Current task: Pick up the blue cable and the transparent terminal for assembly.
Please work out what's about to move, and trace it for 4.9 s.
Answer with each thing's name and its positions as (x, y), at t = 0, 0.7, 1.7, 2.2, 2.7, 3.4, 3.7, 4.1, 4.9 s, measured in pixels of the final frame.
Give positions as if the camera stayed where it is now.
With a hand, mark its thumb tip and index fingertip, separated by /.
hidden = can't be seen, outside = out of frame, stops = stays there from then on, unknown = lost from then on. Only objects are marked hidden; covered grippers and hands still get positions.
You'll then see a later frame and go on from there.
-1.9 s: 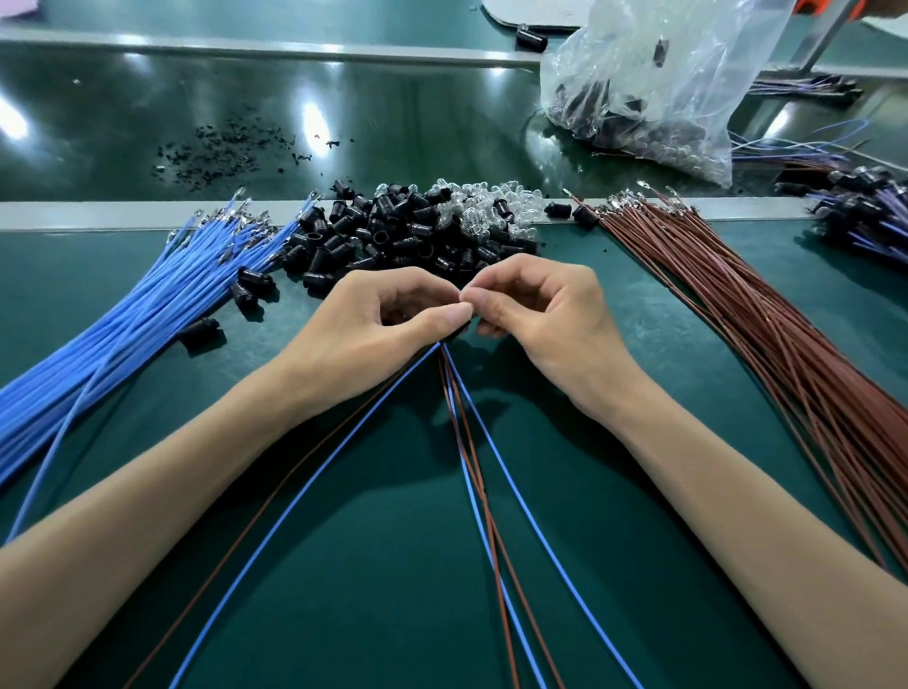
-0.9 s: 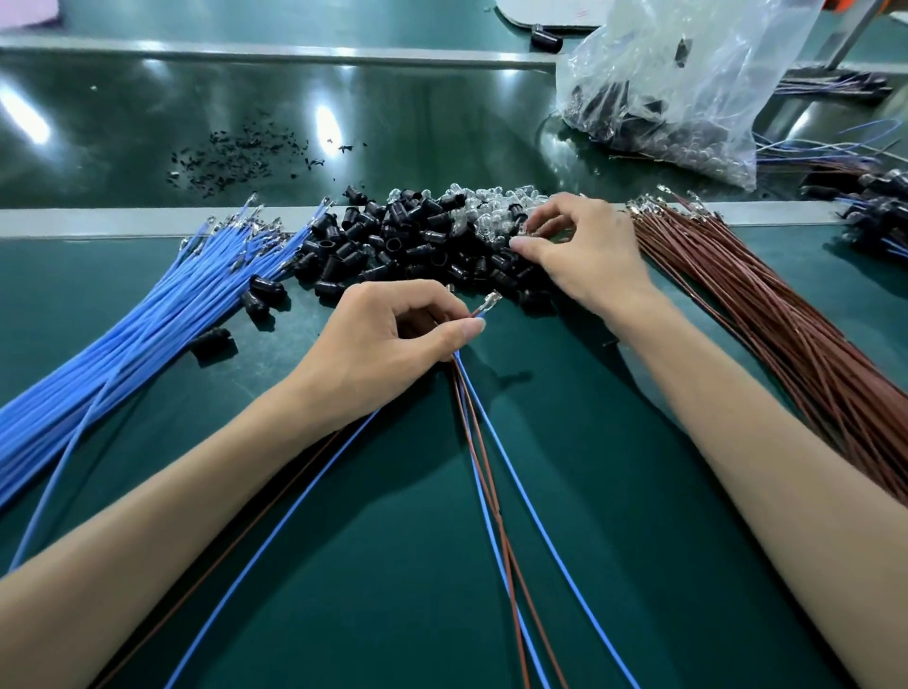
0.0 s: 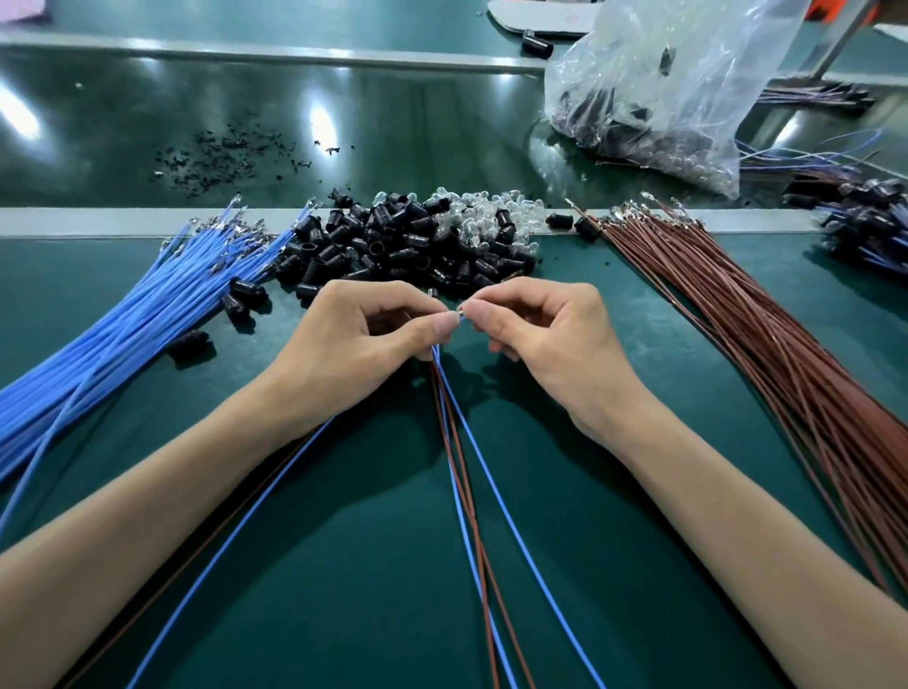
blue cable: (255, 507) (240, 510) (229, 518) (227, 514) (218, 512) (224, 515) (232, 510) (240, 505) (246, 511)
brown cable: (227, 523) (207, 543) (188, 554) (172, 576) (135, 594) (166, 567) (232, 511) (307, 446) (282, 484)
transparent terminal: (463, 310) (478, 297) (469, 314) hidden hidden hidden (477, 310) (469, 313) (469, 323)
left hand: (456, 321)/(458, 330) (453, 323)/(449, 328) (455, 328)/(450, 333) (453, 315)/(448, 330) (452, 318)/(448, 332) (445, 298)/(454, 306) (456, 302)/(467, 320) (460, 312)/(464, 335) (464, 317)/(465, 345)
right hand: (460, 310)/(460, 313) (482, 294)/(476, 288) (463, 329)/(470, 312) (463, 323)/(469, 307) (465, 317)/(466, 307) (459, 322)/(466, 299) (459, 324)/(478, 296) (459, 329)/(474, 301) (462, 333)/(469, 308)

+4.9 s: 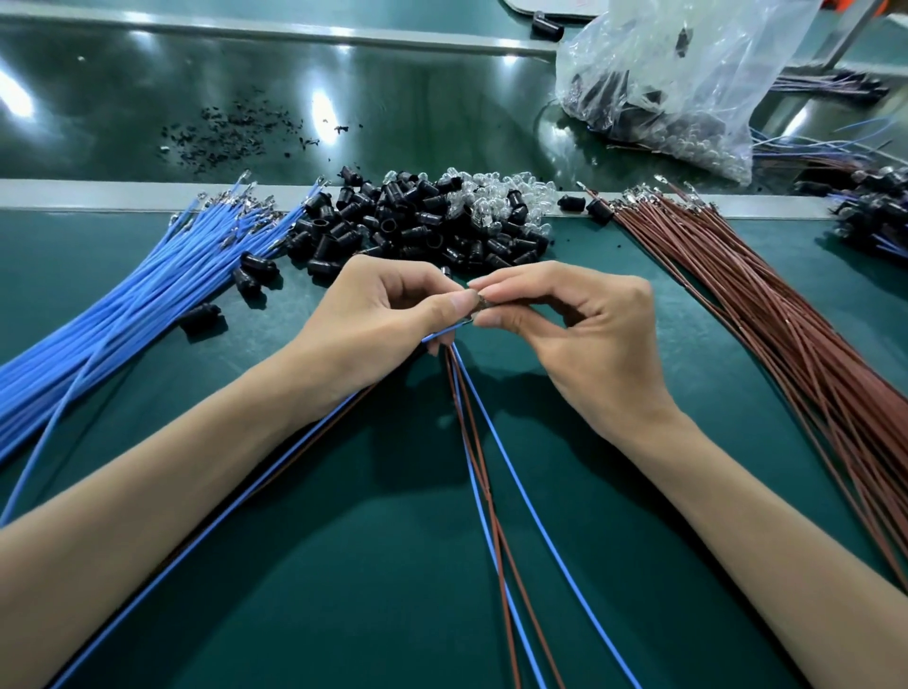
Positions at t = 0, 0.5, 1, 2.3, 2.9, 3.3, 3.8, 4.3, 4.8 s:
blue cable: (255, 486) (251, 480) (246, 481) (236, 461) (247, 393) (268, 382) (240, 408) (296, 399) (345, 391)
brown cable: (291, 460) (194, 523) (290, 449) (200, 474) (218, 377) (232, 393) (257, 398) (281, 403) (303, 407)
black terminal sleeve: hidden hidden hidden (412, 326) (434, 312) (463, 307) (478, 323) (484, 323) (534, 267)
transparent terminal: (481, 301) (477, 302) (477, 303) (490, 292) (479, 300) (484, 298) (514, 316) (518, 325) (489, 294)
left hand: (476, 296)/(478, 323) (474, 298)/(466, 326) (474, 303)/(469, 325) (430, 352)/(411, 363) (436, 332)/(420, 344) (454, 315)/(452, 338) (469, 318)/(458, 358) (480, 319)/(451, 361) (478, 306)/(473, 353)
right hand: (474, 312)/(481, 286) (473, 310)/(485, 287) (464, 317)/(473, 283) (485, 300)/(488, 268) (475, 307)/(483, 283) (475, 306)/(489, 283) (453, 337)/(458, 279) (456, 333)/(466, 321) (501, 272)/(507, 252)

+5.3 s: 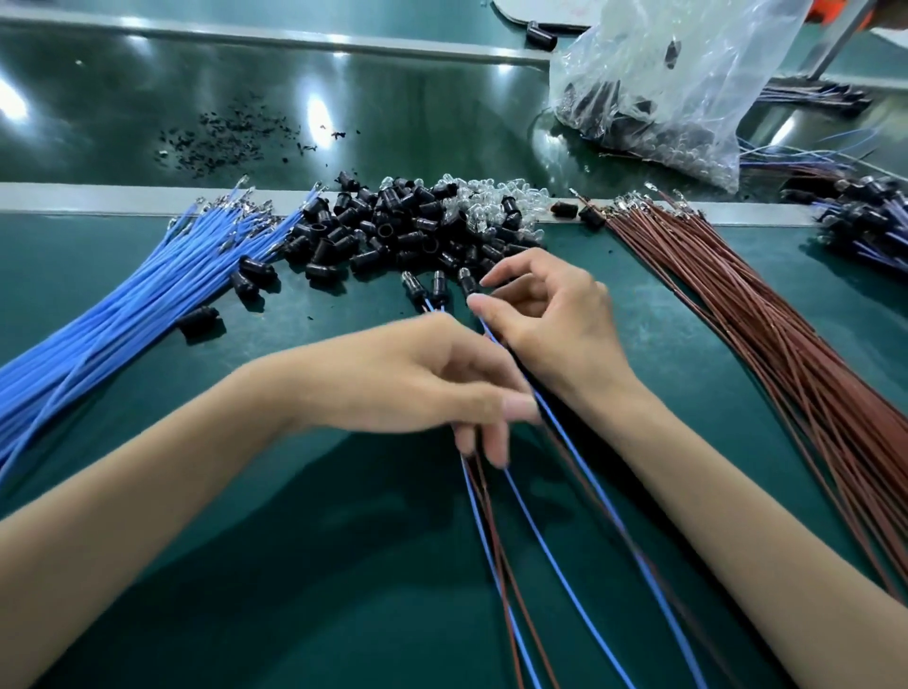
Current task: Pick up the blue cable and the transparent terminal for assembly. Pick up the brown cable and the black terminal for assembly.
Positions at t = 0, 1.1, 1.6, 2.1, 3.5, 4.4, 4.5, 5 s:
blue cable: (603, 497) (583, 500) stops
brown cable: (596, 497) (551, 506) stops
black terminal sleeve: hidden (462, 288) (459, 291) (478, 259) (456, 276) (469, 302) (465, 308) (476, 312)
brown cable: hidden hidden (648, 274) (653, 253) (634, 217) (644, 223) (645, 224) (661, 244)
left hand: (530, 406)/(532, 424) (462, 292)/(454, 278) (465, 295)/(452, 291) (487, 279)/(494, 298) (467, 293)/(477, 267) (481, 318)/(489, 319) (483, 324)/(489, 320) (492, 321)/(464, 343)
right hand: (468, 301)/(481, 291) (614, 250)/(620, 239) (664, 278)/(698, 268) (651, 179)/(633, 205) (540, 243)/(555, 242) (516, 260)/(531, 254) (499, 271)/(518, 264) (496, 273)/(515, 267)

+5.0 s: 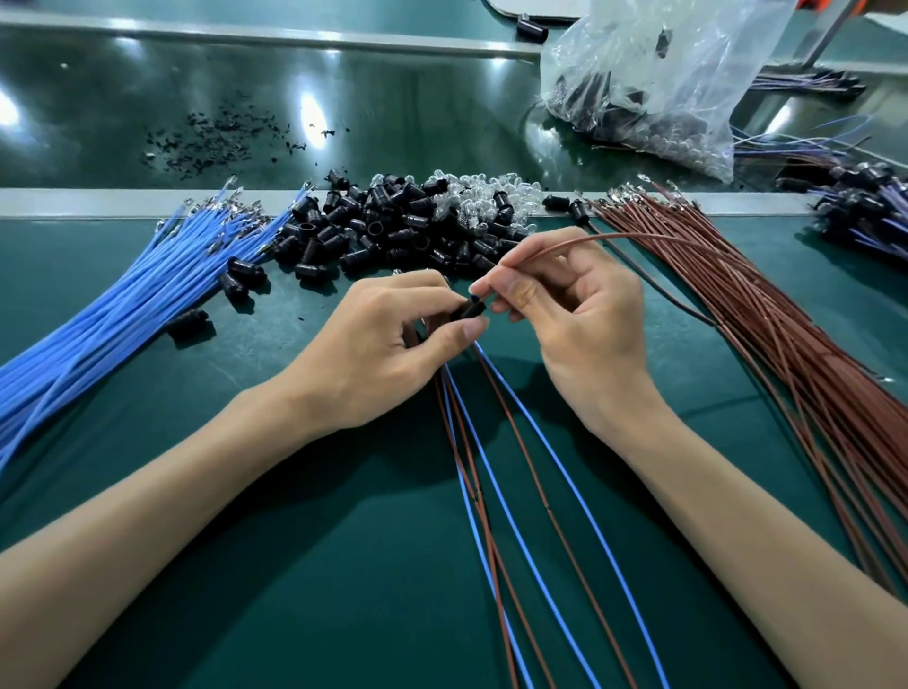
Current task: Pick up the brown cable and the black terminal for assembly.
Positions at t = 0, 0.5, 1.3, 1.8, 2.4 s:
black terminal sleeve: (468, 310) (467, 308) (477, 322) (473, 336) (471, 330)
brown cable: (653, 236) (629, 250) (523, 279) (438, 399) (421, 406)
left hand: (484, 319)/(457, 341) (479, 313)/(440, 349) (492, 326)/(494, 358) (492, 340)/(484, 375) (491, 333)/(474, 369)
right hand: (487, 270)/(505, 263) (567, 219)/(544, 246) (574, 219)/(559, 247) (520, 251)/(501, 275) (536, 250)/(543, 248)

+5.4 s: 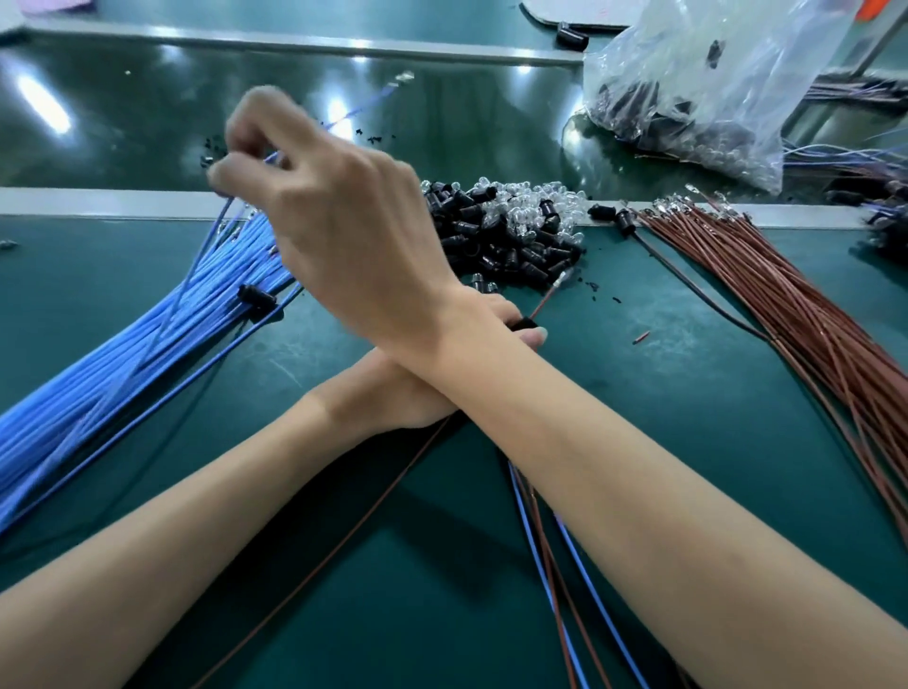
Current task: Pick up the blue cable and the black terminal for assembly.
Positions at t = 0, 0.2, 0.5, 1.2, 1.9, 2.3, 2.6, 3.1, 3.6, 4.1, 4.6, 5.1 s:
black terminal sleeve: hidden hidden (464, 255) (516, 291) (510, 304) (524, 326) (528, 343) (534, 345) (537, 337) (543, 329) (512, 398) (519, 354)
brown cable: hidden (369, 486) (366, 453) (419, 478) (417, 459) (404, 457) (399, 461) (366, 461) (361, 472) (357, 492) (317, 484) (301, 475)
blue cable: (206, 241) (399, 250) (578, 280) (525, 308) (688, 252) (644, 266) (641, 269) (629, 277) (597, 292) (560, 317) (544, 386) (567, 352)
right hand: (283, 170)/(238, 184) (466, 172)/(450, 162) (665, 255)/(655, 243) (461, 357)/(465, 395) (611, 271)/(598, 281) (534, 312)/(537, 314) (520, 330)/(550, 328) (531, 318)/(540, 336) (562, 299)/(544, 314) (583, 279)/(555, 299) (663, 276)/(710, 229) (679, 239)/(662, 246)

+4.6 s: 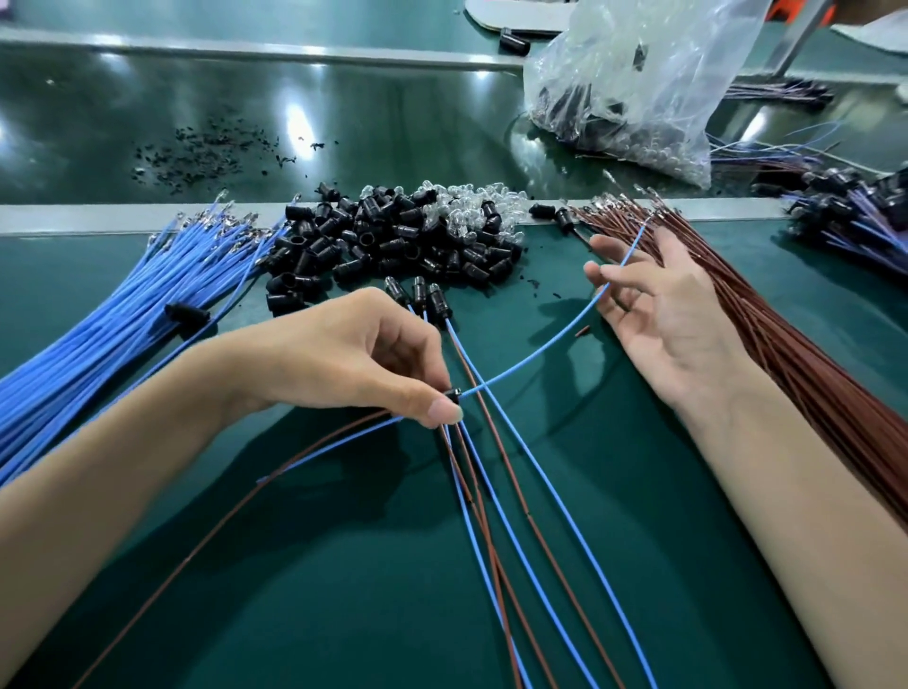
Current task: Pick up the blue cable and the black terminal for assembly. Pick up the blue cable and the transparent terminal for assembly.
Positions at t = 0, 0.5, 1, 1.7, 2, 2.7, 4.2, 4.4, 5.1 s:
black terminal sleeve: (450, 396) (457, 352) (467, 330) (459, 324) (460, 340) (457, 331) hidden hidden hidden
brown cable: (248, 497) (234, 489) (253, 489) (233, 488) (224, 494) (249, 485) hidden hidden (442, 317)
blue cable: (490, 382) (508, 347) (486, 332) (480, 321) (466, 339) (480, 332) outside (68, 500) hidden
transparent terminal: hidden hidden hidden hidden hidden hidden (509, 221) (507, 231) (470, 311)
left hand: (469, 424)/(445, 416) (462, 369)/(460, 369) (472, 342)/(470, 336) (468, 340)/(463, 329) (476, 353)/(468, 342) (472, 344)/(456, 339) (451, 317)/(447, 333) (454, 323)/(450, 337) (457, 328)/(454, 335)
right hand: (600, 270)/(644, 223) (610, 233)/(593, 241) (499, 328)/(510, 319) (530, 276)/(543, 279) (464, 336)/(473, 331) (497, 303)/(501, 315) (508, 227)/(496, 209) (504, 236)/(505, 226) (473, 311)/(471, 307)

